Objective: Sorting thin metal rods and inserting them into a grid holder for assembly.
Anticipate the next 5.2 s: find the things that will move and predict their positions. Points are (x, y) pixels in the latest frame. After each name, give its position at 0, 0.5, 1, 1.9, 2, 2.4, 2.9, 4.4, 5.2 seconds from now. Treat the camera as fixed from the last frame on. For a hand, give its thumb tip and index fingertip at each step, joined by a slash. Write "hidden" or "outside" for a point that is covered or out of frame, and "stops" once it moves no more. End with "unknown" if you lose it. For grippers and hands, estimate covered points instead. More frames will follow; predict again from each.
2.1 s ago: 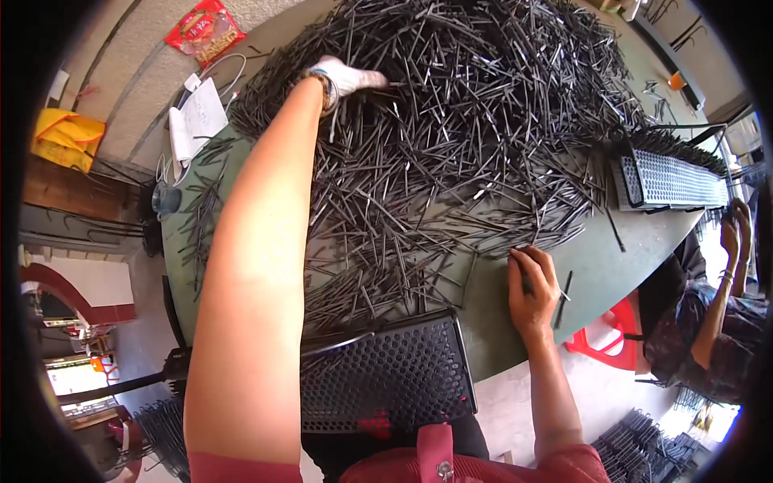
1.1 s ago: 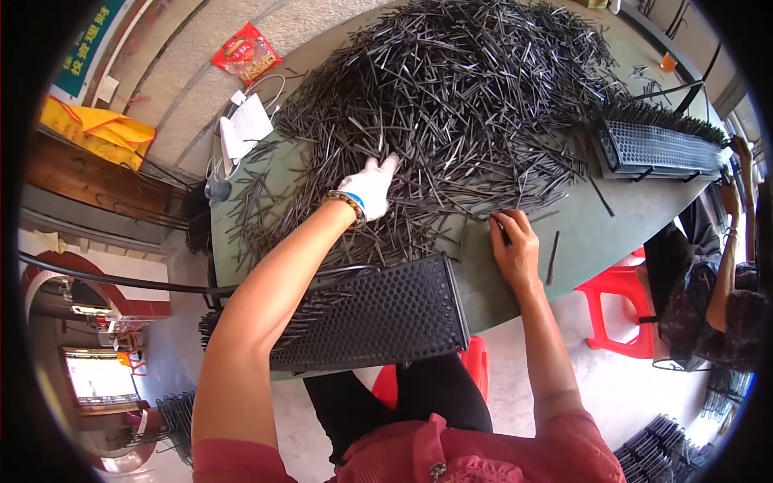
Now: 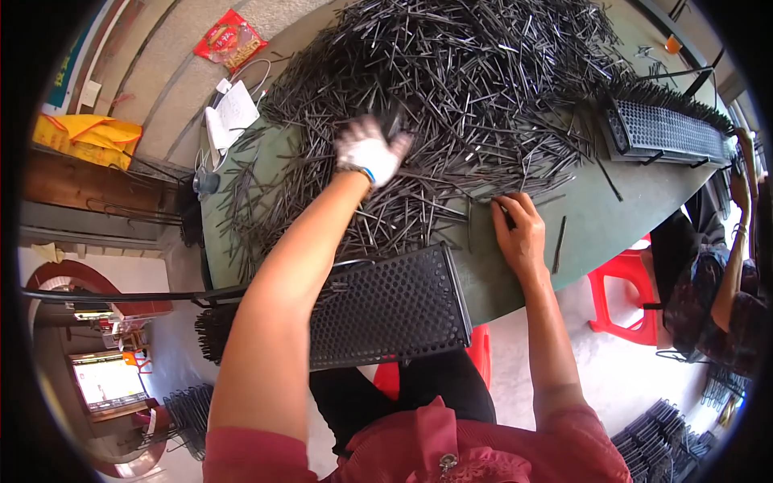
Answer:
bundle of thin dark metal rods: hidden hidden hidden hidden hidden hidden hidden (380, 106) (358, 91)
left hand: (407, 136)/(362, 115) (424, 149)/(372, 149) (383, 162)/(360, 148) (407, 163)/(357, 131) (408, 174)/(364, 134) (387, 170)/(370, 142) (396, 175)/(375, 156) (408, 85)/(406, 85) (384, 72)/(379, 75)
right hand: (498, 207)/(500, 200) (499, 209)/(502, 202) (495, 206)/(498, 200) (494, 208)/(498, 201) (497, 208)/(500, 202) (498, 208)/(501, 202) (497, 205)/(500, 199) (505, 113)/(468, 105) (463, 100)/(463, 99)

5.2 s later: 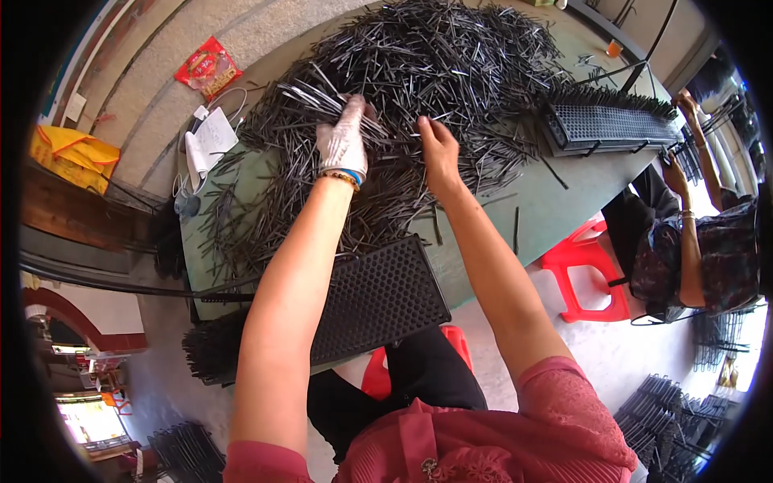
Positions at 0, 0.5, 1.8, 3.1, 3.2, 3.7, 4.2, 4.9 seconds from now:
bundle of thin dark metal rods: (336, 114) (374, 125) (362, 363) (362, 366) stops
left hand: (357, 97)/(353, 100) (399, 138)/(386, 125) (374, 378)/(377, 360) (364, 366)/(379, 368) (366, 366)/(382, 368) (365, 367)/(378, 368) (374, 373)/(381, 368) (363, 368)/(376, 366)
right hand: (421, 119)/(421, 119) (403, 135)/(373, 133) (344, 315)/(344, 311) (341, 262)/(335, 251) (344, 260)/(339, 248) (344, 264)/(339, 252) (338, 270)/(335, 257) (337, 263)/(334, 250)

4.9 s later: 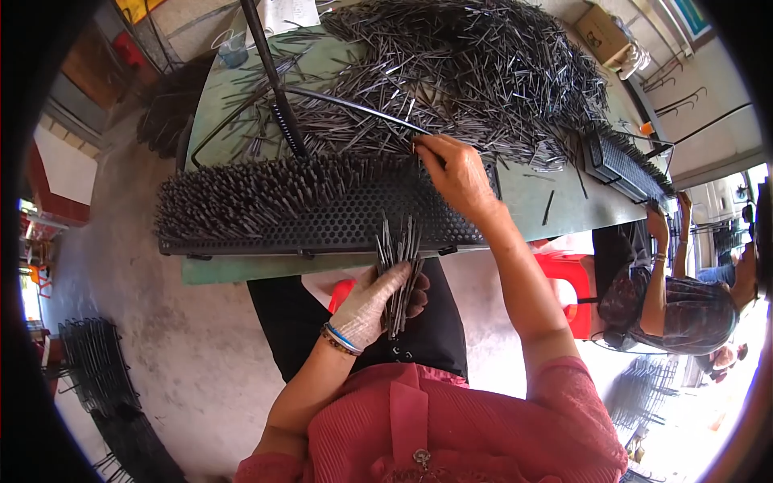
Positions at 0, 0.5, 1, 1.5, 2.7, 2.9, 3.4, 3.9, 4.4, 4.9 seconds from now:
small pinch of thin dark rods: hidden hidden hidden hidden hidden hidden (442, 192) (449, 154) hidden hidden
left hand: (407, 268)/(415, 272) (399, 266)/(412, 272) (410, 276)/(414, 268) (409, 279)/(418, 270) (409, 270)/(413, 275) (410, 263)/(415, 267) (422, 268)/(422, 265) (420, 275)/(421, 262) stops
right hand: (423, 150)/(423, 138) (422, 148)/(421, 137) (425, 152)/(424, 141) (428, 138)/(433, 132) (438, 140)/(442, 136) (418, 205)/(424, 206) (462, 162)/(459, 164) (461, 137)/(464, 128) (456, 148)/(459, 136) (448, 152)/(451, 139)

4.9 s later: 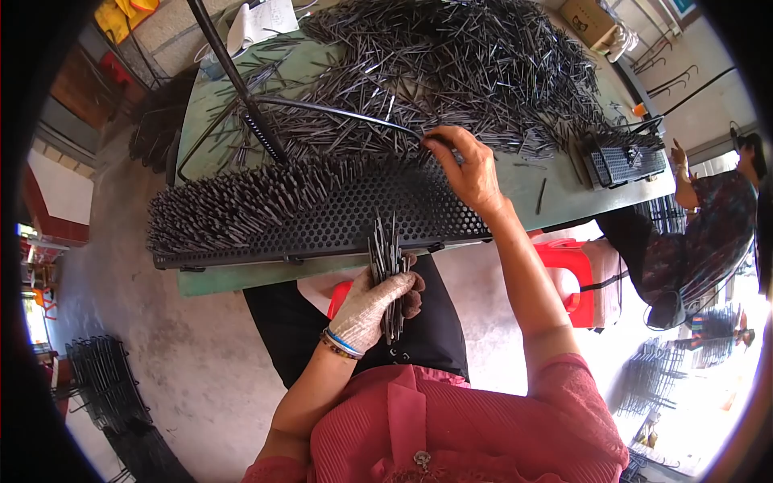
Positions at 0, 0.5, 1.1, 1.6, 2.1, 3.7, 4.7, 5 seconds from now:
right hand: (429, 147)/(432, 133) (427, 150)/(427, 136) (427, 150)/(423, 133) (429, 144)/(423, 128) (427, 153)/(421, 132) (420, 145)/(422, 136) (400, 158)/(393, 135) (402, 150)/(396, 132)

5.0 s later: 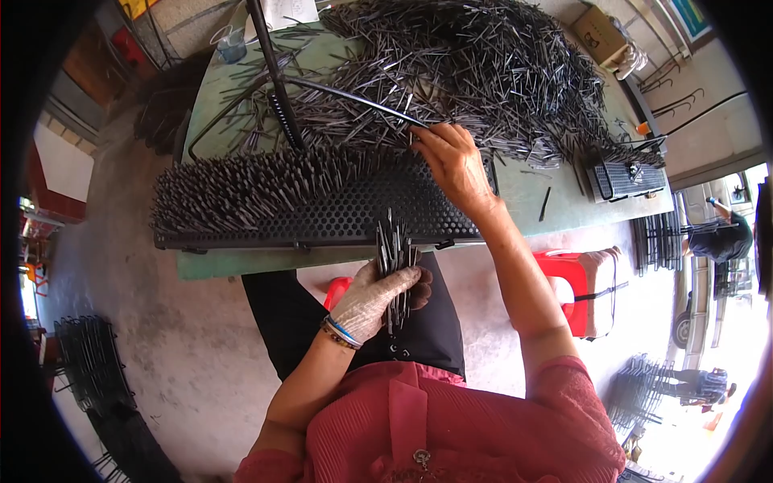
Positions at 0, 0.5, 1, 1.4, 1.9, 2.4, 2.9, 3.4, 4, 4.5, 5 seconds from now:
bundle of thin dark metal rods: (395, 267) (393, 266) (399, 264) (403, 263) (395, 266) (391, 271) (380, 266) (375, 265) (355, 260) (375, 263) (375, 262)
small pinch of thin dark rods: hidden hidden hidden (428, 192) (435, 173) (420, 175) (420, 174) hidden hidden hidden hidden
left hand: (413, 270)/(418, 268) (409, 271)/(414, 268) (417, 278)/(419, 265) (417, 271)/(418, 267) (407, 258)/(414, 263) (406, 276)/(412, 273) (397, 271)/(405, 271) (386, 266)/(395, 262) (370, 269)/(376, 264) (390, 264)/(397, 263) (380, 258)/(388, 265)
right hand: (419, 148)/(415, 129) (416, 149)/(416, 132) (402, 207)/(405, 206) (444, 162)/(438, 164) (455, 136)/(453, 142) (416, 133)/(419, 126) (415, 137)/(414, 128) (399, 151)/(397, 140) (408, 240)/(403, 210) (440, 151)/(440, 138) (421, 149)/(426, 137)

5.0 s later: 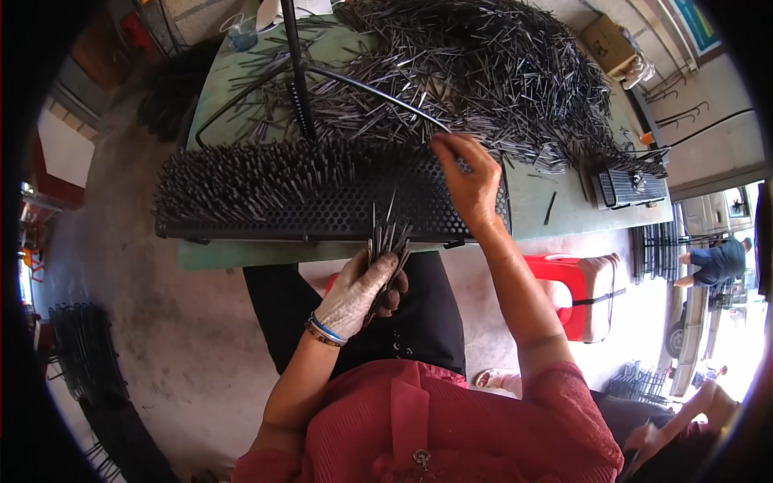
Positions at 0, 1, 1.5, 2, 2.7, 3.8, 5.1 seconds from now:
left hand: (391, 254)/(397, 262) (411, 258)/(419, 259) (404, 258)/(411, 256) (394, 256)/(400, 255) (393, 258)/(397, 260) (395, 259)/(400, 261) (396, 253)/(403, 254)
right hand: (436, 147)/(441, 135) (449, 144)/(459, 125) (426, 175)/(431, 160) (424, 187)/(420, 184) (417, 144)/(414, 134) (411, 149)/(412, 138) (443, 137)/(445, 133)

